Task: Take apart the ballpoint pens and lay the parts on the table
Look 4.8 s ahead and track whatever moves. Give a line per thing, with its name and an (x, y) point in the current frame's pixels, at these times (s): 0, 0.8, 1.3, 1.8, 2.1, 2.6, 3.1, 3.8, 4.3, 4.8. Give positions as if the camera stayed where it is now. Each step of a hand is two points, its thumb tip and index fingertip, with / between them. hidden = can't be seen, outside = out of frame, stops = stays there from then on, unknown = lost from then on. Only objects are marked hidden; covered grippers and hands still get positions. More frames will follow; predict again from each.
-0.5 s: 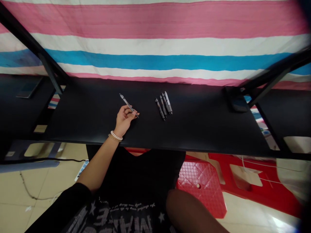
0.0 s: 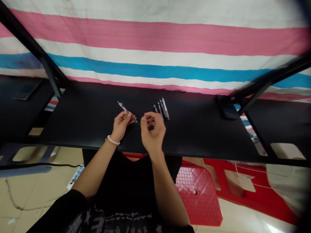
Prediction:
grey ballpoint pen: (128, 113) (130, 117) stops
left hand: (132, 114)/(131, 115) (131, 114)/(131, 115) (131, 115)/(130, 116) (130, 114)/(129, 115) (130, 113)/(129, 114) (125, 112)/(124, 113) (130, 113)/(129, 114) stops
right hand: (146, 118)/(145, 114) (136, 124)/(132, 123) (137, 125)/(133, 122) (137, 125)/(136, 121) (138, 124)/(137, 121) (142, 124)/(141, 123) (138, 125)/(138, 123) (137, 123)/(137, 123) (136, 123)/(135, 124) (135, 124)/(136, 122)

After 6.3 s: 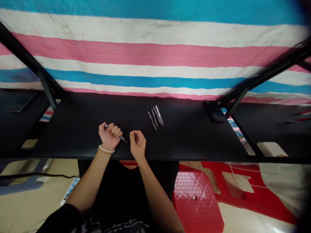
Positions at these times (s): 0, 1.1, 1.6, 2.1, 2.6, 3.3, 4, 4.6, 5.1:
grey ballpoint pen: (116, 134) (143, 121) (172, 118) hidden hidden hidden hidden hidden hidden
bunch of grey and white pens: (155, 118) (155, 118) (155, 118) (140, 123) (141, 118) (144, 129) (134, 131) (123, 128) (122, 128)
left hand: (106, 121)/(108, 132) (114, 118)/(127, 122) (114, 119)/(123, 127) (112, 119)/(121, 127) (119, 120)/(121, 127) (125, 124)/(124, 128) (126, 127)/(132, 124) (128, 126)/(131, 124) (127, 125)/(129, 125)
right hand: (132, 132)/(130, 135) (146, 129)/(143, 121) (173, 120)/(172, 116) (139, 124)/(136, 115) (139, 122)/(138, 111) (133, 124)/(136, 128) (128, 130)/(130, 132) (125, 134)/(126, 125) (125, 133)/(123, 128)

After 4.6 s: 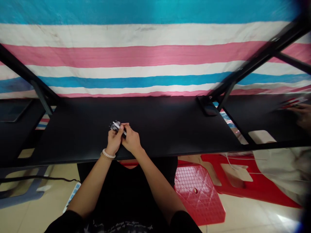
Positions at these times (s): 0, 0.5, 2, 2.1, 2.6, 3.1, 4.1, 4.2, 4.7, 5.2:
left hand: (123, 126)/(127, 124) (122, 126)/(125, 125) (121, 125)/(125, 122) (121, 125)/(125, 122) (121, 125)/(125, 122) (122, 125)/(125, 123) (120, 125)/(123, 123) (120, 124)/(124, 123) (121, 124)/(123, 123) (120, 125)/(120, 123)

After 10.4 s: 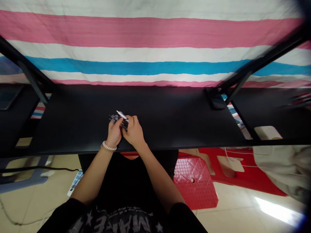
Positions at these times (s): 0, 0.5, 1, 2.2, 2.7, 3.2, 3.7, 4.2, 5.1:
bunch of grey and white pens: (120, 120) (120, 120) (121, 120) (126, 114) (132, 111) (135, 118) (134, 118) (132, 118) (135, 113)
left hand: (123, 117)/(122, 118) (123, 117)/(122, 118) (123, 116)/(123, 119) (130, 112)/(130, 112) (135, 110)/(128, 102) (131, 117)/(128, 106) (137, 132)/(138, 123) (134, 131)/(134, 122) (139, 125)/(137, 113)
right hand: (125, 126)/(125, 117) (125, 127)/(125, 117) (125, 127)/(126, 118) (131, 119)/(130, 111) (136, 115)/(133, 108) (141, 118)/(137, 114) (139, 119)/(135, 117) (134, 118)/(133, 114) (139, 128)/(136, 117)

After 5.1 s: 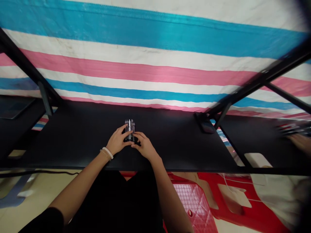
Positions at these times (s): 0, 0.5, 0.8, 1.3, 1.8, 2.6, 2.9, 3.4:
bunch of grey and white pens: (130, 131) (130, 124) stops
grey ballpoint pen: hidden hidden (137, 127) (147, 132) (124, 144) (120, 145) stops
left hand: (132, 142)/(132, 131) (133, 134)/(133, 126) (134, 134)/(133, 126) (132, 134)/(128, 122) (121, 140)/(121, 140) (119, 142)/(119, 142) stops
right hand: (132, 146)/(131, 135) (134, 136)/(132, 132) (140, 136)/(136, 135) (152, 141)/(152, 140) (133, 145)/(129, 144) (129, 149)/(126, 147) (130, 147)/(127, 146) (130, 148)/(129, 143)

